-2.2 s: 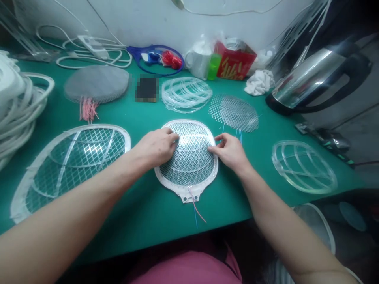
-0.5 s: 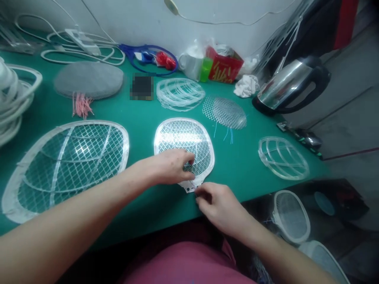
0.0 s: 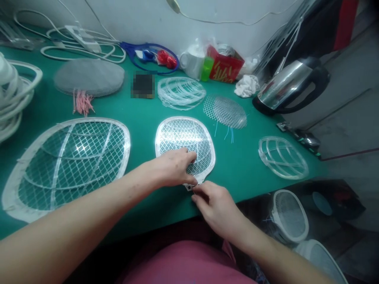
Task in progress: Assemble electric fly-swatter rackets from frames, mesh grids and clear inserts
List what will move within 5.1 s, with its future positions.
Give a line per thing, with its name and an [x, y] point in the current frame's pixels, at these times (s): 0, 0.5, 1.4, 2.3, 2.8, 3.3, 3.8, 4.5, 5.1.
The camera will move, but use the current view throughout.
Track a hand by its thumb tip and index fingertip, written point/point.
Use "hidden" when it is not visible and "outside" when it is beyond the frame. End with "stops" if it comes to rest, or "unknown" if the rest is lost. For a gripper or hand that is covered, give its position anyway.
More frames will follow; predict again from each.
left hand: [198, 184]/[193, 166] [193, 184]/[193, 167] [191, 181]/[192, 168] [177, 163]/[168, 142] [167, 161]/[167, 146] [165, 169]/[163, 154] [160, 165]/[169, 154] [164, 159]/[169, 156] [168, 155]/[172, 154]
right hand: [196, 196]/[191, 196] [198, 197]/[191, 198] [202, 205]/[190, 205] [206, 140]/[203, 133] [203, 151]/[204, 140] [203, 155]/[206, 142] [205, 150]/[202, 144] [188, 99]/[182, 93] [253, 114]/[250, 109]

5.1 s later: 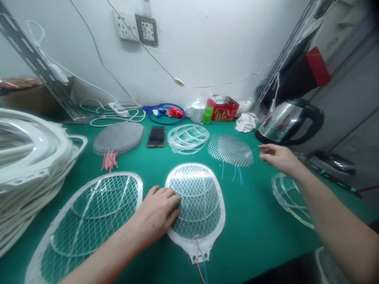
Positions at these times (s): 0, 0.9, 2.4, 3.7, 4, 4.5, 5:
white racket frame half with mesh and blue wire: [92, 221] [68, 256] [196, 203] [197, 201] [196, 200] [198, 201] [195, 198]
left hand: [181, 209]/[185, 206] [18, 243]/[12, 231] [177, 184]/[171, 179] [177, 193]/[171, 188] [176, 191]/[170, 192] [176, 191]/[172, 195] [172, 188]/[168, 190]
right hand: [260, 155]/[256, 148] outside/[75, 255] [223, 197]/[222, 189] [222, 201]/[222, 194] [221, 201]/[223, 196] [222, 200]/[224, 196] [223, 203]/[226, 196]

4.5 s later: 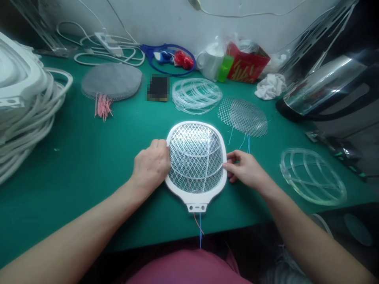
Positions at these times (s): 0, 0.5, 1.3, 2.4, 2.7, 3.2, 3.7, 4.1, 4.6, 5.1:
white racket frame with layered mesh and red and blue wires: [196, 163] [196, 161] [195, 163] [186, 164] [187, 166] [184, 161] [184, 167] stops
white racket frame half with mesh and blue wire: [196, 161] [195, 159] [193, 161] [186, 161] [187, 162] [184, 158] [184, 165] stops
left hand: [174, 148]/[169, 152] [170, 144]/[166, 146] [177, 146]/[167, 141] [178, 157]/[163, 141] [181, 162]/[173, 138] [205, 192]/[204, 162] [165, 135]/[161, 137] [166, 133]/[169, 126] [172, 126]/[174, 124] [180, 124]/[179, 124]
right hand: [222, 163]/[224, 160] [223, 166]/[227, 160] [221, 150]/[223, 149] [213, 154]/[207, 147] [213, 155]/[208, 145] [213, 157]/[205, 148] [208, 139]/[210, 139] [207, 138]/[201, 130] [204, 133]/[201, 130] [189, 126]/[191, 126]

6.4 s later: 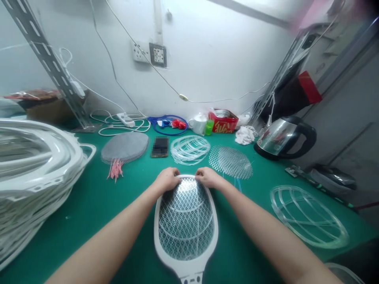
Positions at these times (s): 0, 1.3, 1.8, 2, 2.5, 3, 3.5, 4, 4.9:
white racket frame with layered mesh and red and blue wires: [186, 221] [185, 223] [184, 226] [184, 224] [126, 187] [162, 269] [173, 261] [177, 243] [191, 267]
white racket frame half with mesh and blue wire: [186, 219] [185, 221] [184, 224] [184, 223] [126, 177] [163, 257] [173, 250] [177, 234] [190, 250]
left hand: [180, 180]/[180, 178] [179, 180]/[173, 180] [179, 180]/[175, 179] [176, 174]/[173, 176] [117, 191]/[127, 173] outside/[163, 257] [162, 275]/[171, 263] [173, 258]/[182, 235] [183, 281]/[192, 268]
right hand: [197, 179]/[196, 180] [186, 177]/[190, 178] [185, 176]/[194, 182] [183, 173]/[191, 179] [127, 200]/[161, 181] outside/[170, 252] [182, 263]/[176, 247] [189, 251]/[183, 227] [198, 277]/[192, 261]

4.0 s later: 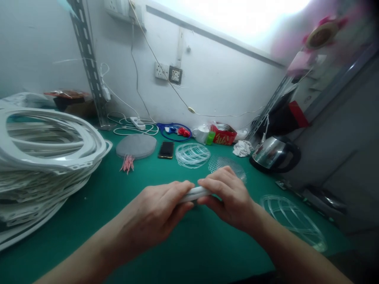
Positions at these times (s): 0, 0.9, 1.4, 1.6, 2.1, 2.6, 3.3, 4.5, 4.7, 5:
white racket frame with layered mesh and red and blue wires: [195, 196] [204, 208] [205, 207] [206, 211] [203, 217] [201, 206] [180, 224] [192, 219] stops
white racket frame half with mesh and blue wire: [195, 192] [204, 200] [205, 199] [206, 201] [202, 206] [201, 198] [180, 222] [192, 217] stops
left hand: [192, 205]/[199, 193] [198, 218]/[204, 210] [198, 216]/[200, 203] [199, 220]/[201, 209] [197, 232]/[206, 215] [192, 216]/[202, 201] [185, 179]/[182, 180] [173, 190]/[171, 188] [174, 189]/[171, 187] [176, 186]/[173, 186]
right hand: [203, 202]/[200, 187] [209, 212]/[206, 203] [216, 211]/[213, 214] [223, 214]/[218, 222] [212, 225]/[206, 208] [207, 209]/[203, 196] [193, 180]/[192, 181] [189, 180]/[188, 180] [189, 181]/[189, 180] [184, 181]/[183, 179]

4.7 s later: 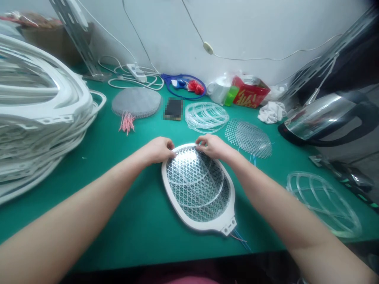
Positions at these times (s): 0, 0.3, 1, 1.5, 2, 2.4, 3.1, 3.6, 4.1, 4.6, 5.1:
white racket frame with layered mesh and red and blue wires: [198, 188] [198, 189] [191, 173] [192, 174] [195, 177] [196, 180] [196, 184] [194, 183] [197, 192] [186, 188] [184, 191]
white racket frame half with mesh and blue wire: [198, 186] [198, 188] [191, 172] [192, 173] [195, 176] [196, 179] [196, 183] [194, 182] [197, 191] [186, 186] [184, 190]
left hand: [176, 156]/[174, 153] [179, 152]/[176, 152] [174, 145]/[173, 147] [179, 150]/[176, 152] [178, 153]/[175, 156] [176, 155]/[174, 158] [181, 153]/[174, 156] [179, 153]/[173, 155] [180, 153]/[177, 156] [187, 144]/[186, 146] [187, 145]/[185, 146]
right hand: [196, 148]/[196, 146] [190, 147]/[188, 144] [188, 148]/[185, 146] [186, 149]/[185, 150] [187, 148]/[186, 148] [185, 147]/[186, 149] [182, 148]/[187, 150] [180, 151]/[184, 151] [181, 150]/[188, 149] [188, 146]/[188, 145] [189, 147]/[189, 146]

